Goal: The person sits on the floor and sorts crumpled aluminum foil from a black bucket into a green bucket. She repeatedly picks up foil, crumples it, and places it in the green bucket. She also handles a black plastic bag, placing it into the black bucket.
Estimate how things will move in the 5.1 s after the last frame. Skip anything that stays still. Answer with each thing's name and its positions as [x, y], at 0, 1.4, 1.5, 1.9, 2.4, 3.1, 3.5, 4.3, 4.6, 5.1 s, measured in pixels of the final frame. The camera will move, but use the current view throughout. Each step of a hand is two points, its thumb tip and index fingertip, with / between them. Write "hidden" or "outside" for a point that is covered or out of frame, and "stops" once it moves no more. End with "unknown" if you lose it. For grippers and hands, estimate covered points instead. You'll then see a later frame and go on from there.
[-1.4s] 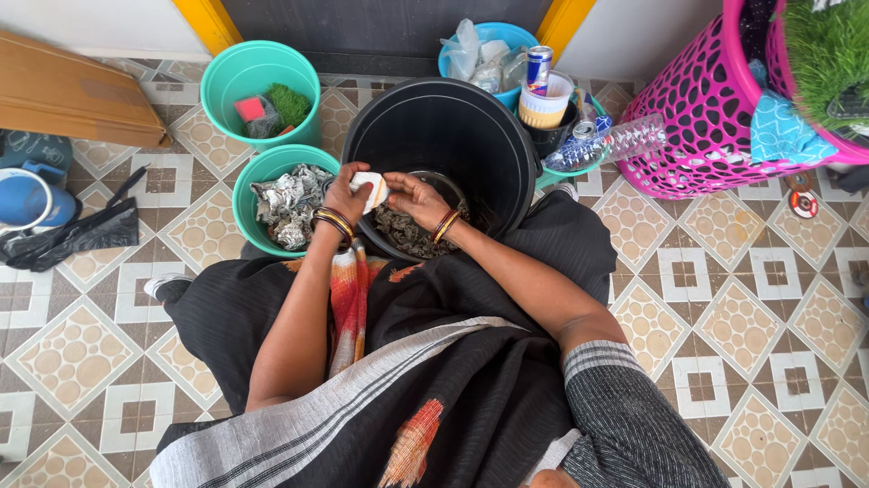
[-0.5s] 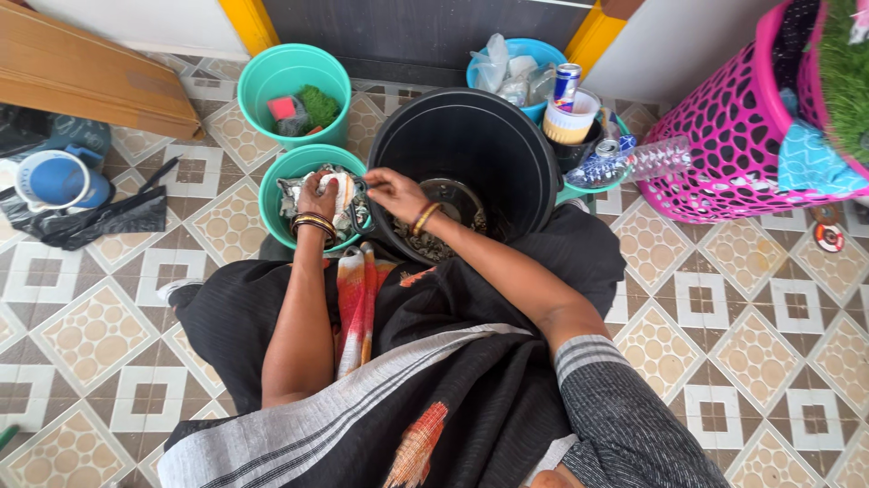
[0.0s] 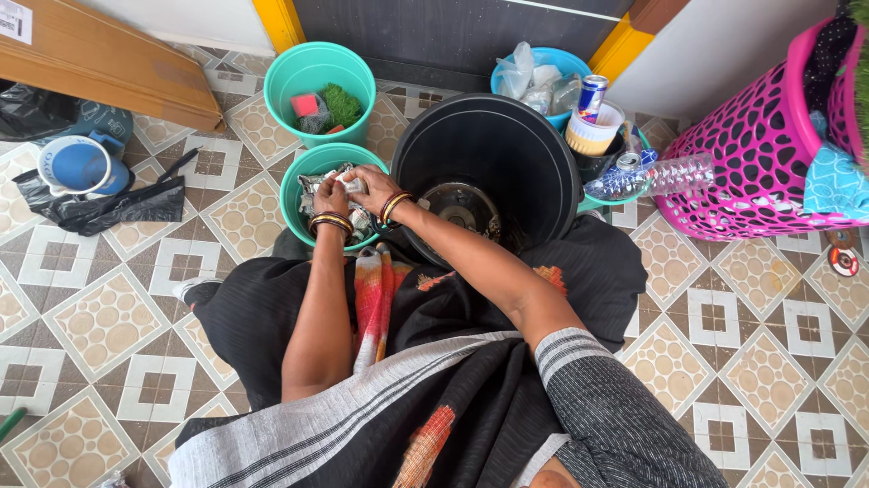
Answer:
crumpled white foil piece with orange mark: [352, 183] [353, 219] [353, 219] [353, 219] [353, 219] [353, 219] [353, 219] [353, 219] [353, 219] hidden
left hand: [338, 176]/[341, 170] [405, 173]/[407, 155] [416, 182]/[422, 162] [427, 212]/[436, 194] [427, 211]/[438, 193] [432, 189]/[435, 171] [433, 186]/[435, 168] [432, 187]/[434, 168] [434, 187]/[436, 169] [436, 191]/[435, 188]
right hand: [348, 195]/[348, 176] [403, 183]/[399, 174] [420, 198]/[416, 188] [440, 222]/[439, 218] [433, 238]/[430, 235] [429, 242]/[423, 241] [434, 246]/[427, 245] [435, 248]/[425, 249] [440, 243]/[429, 244] [458, 224]/[442, 222]

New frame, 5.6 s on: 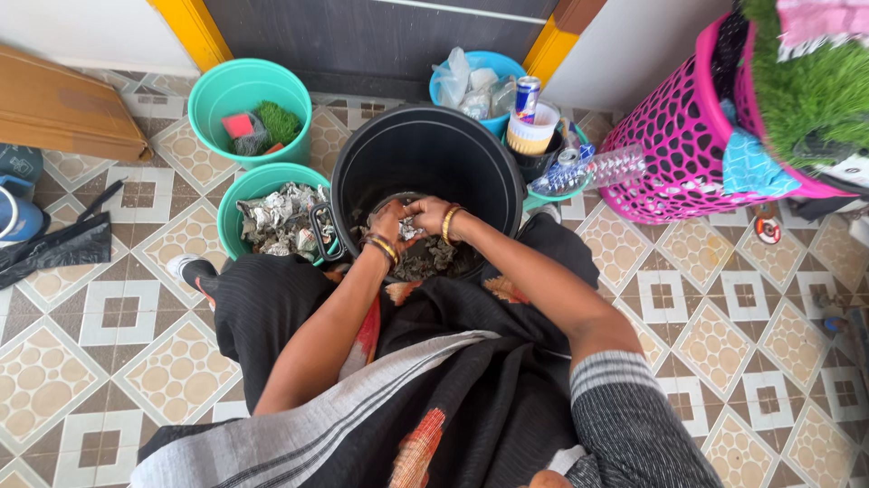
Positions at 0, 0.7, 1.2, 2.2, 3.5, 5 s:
crumpled silver-white foil piece: [410, 228] [403, 204] [394, 210] [395, 202] [409, 201] [402, 205]
left hand: [398, 203]/[406, 202] [394, 205]/[394, 201] [376, 190]/[390, 201] [384, 193]/[386, 186] [401, 195]/[396, 191] [389, 188]/[392, 196]
right hand: [412, 226]/[399, 218] [400, 207]/[409, 192] [395, 216]/[392, 199] [394, 212]/[394, 193] [411, 198]/[411, 188] [412, 211]/[414, 202]

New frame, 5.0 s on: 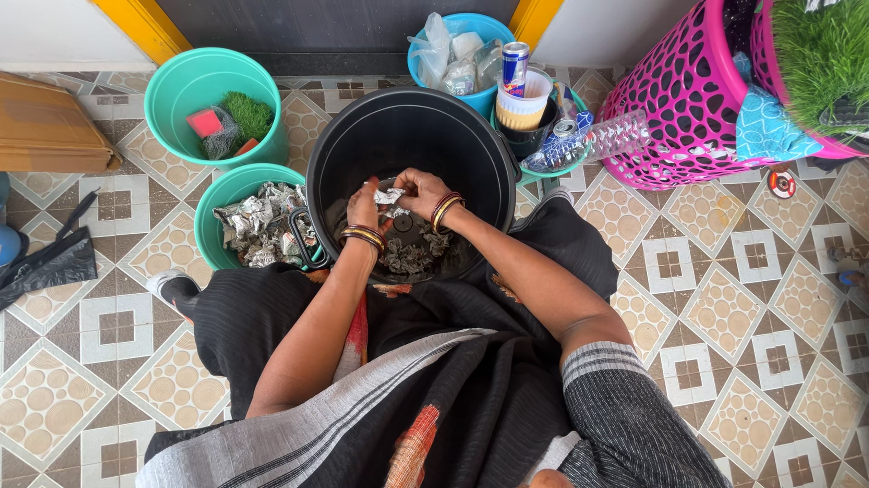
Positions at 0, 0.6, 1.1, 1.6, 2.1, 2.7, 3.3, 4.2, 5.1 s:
crumpled silver-white foil piece: [388, 197] [392, 181] [391, 176] [397, 189] [390, 191] [388, 191] [394, 195] [391, 191] [397, 181]
left hand: [373, 180]/[377, 187] [384, 188]/[369, 182] [394, 186]/[383, 186] [387, 182]/[386, 189] [371, 180]/[382, 181] [362, 183]/[379, 186] [381, 179]/[388, 183] stops
right hand: [399, 203]/[401, 193] [404, 187]/[402, 178] [395, 188]/[396, 185] [386, 211]/[391, 160] [391, 203]/[381, 178] [392, 190]/[386, 185] [393, 195]/[396, 179] [403, 199]/[394, 184] [403, 171]/[404, 176]

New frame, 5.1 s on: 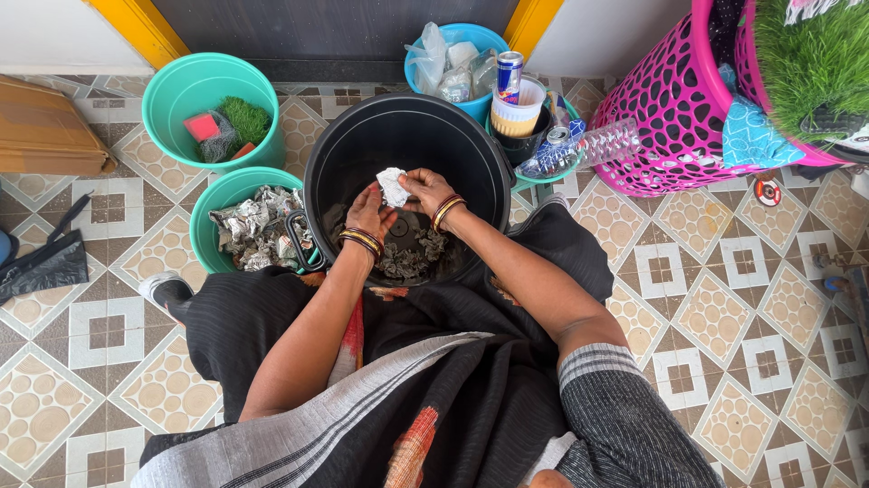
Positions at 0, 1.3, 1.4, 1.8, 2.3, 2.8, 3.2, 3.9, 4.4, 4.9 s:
crumpled silver-white foil piece: [392, 187] [391, 184] [392, 184] [390, 190] [395, 192] [393, 188] [396, 191] [389, 191] [392, 198] [388, 209]
left hand: [375, 186]/[380, 186] [382, 190]/[385, 188] [380, 191]/[385, 189] [378, 197]/[362, 185] [388, 192]/[389, 188] [382, 188]/[384, 186] [394, 193]/[388, 174] [389, 201]/[381, 185] [380, 190]/[380, 182] [373, 196]/[374, 185]
right hand: [399, 178]/[400, 182] [399, 180]/[402, 182] [402, 178]/[404, 179] [404, 194]/[388, 165] [397, 186]/[390, 176] [396, 177]/[389, 183] [404, 178]/[407, 173] [387, 206]/[387, 176] [390, 211]/[389, 186] [388, 203]/[387, 192]

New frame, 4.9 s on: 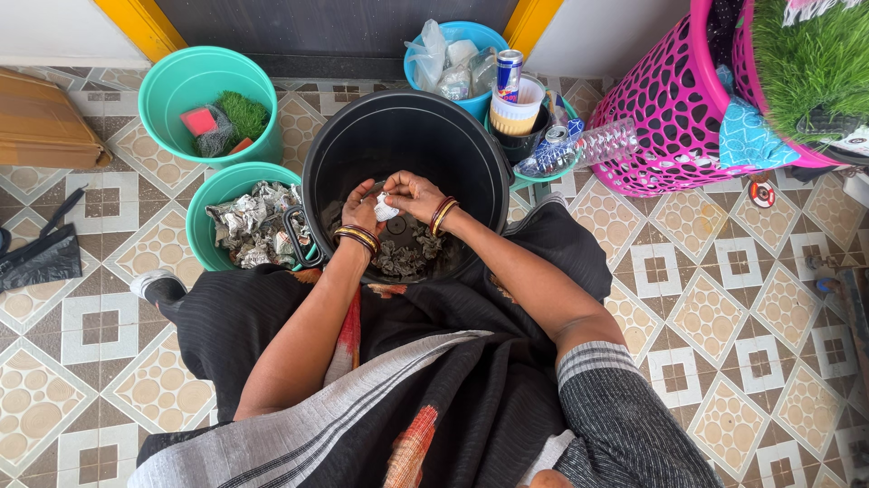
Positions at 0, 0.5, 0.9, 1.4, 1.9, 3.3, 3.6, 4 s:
crumpled silver-white foil piece: [386, 207] [391, 211] [379, 207] [384, 204] [391, 204] [387, 188] [380, 193] [372, 199]
left hand: [371, 194]/[372, 183] [382, 185]/[396, 182] [365, 187]/[377, 180] [361, 182]/[381, 179] [356, 179]/[368, 180] [374, 186]/[372, 180] [370, 193]/[369, 183] [357, 194]/[362, 184]
right hand: [386, 201]/[385, 190] [387, 196]/[394, 188] [386, 191]/[384, 184] [376, 220]/[370, 197] [381, 202]/[379, 193] [384, 195]/[379, 174] [383, 188]/[374, 180] [373, 198]/[364, 181]

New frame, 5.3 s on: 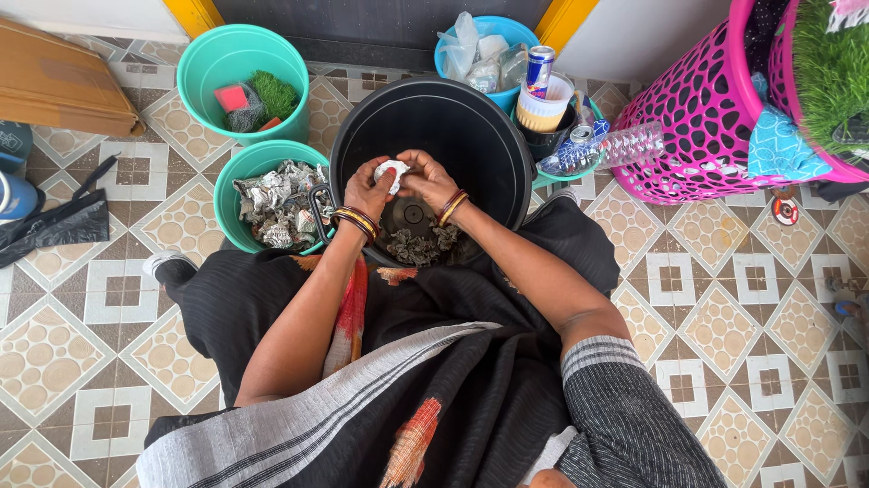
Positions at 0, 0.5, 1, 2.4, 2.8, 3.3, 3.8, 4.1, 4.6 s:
crumpled silver-white foil piece: [391, 174] [390, 175] [370, 172] [354, 199] [341, 202] [318, 204] [303, 203] hidden hidden
left hand: [393, 170]/[389, 159] [384, 170]/[384, 160] [363, 167]/[367, 159] [351, 195]/[346, 182] [335, 198]/[333, 195] [317, 205]/[299, 189] [305, 209]/[288, 193] [300, 212]/[288, 195] [296, 200]/[283, 192]
right hand: [399, 178]/[396, 158] [392, 180]/[387, 160] [378, 192]/[377, 163] [358, 201]/[354, 186] [341, 202]/[336, 188] [322, 209]/[313, 192] [310, 214]/[303, 197] [312, 219]/[297, 201] [297, 223]/[292, 203]

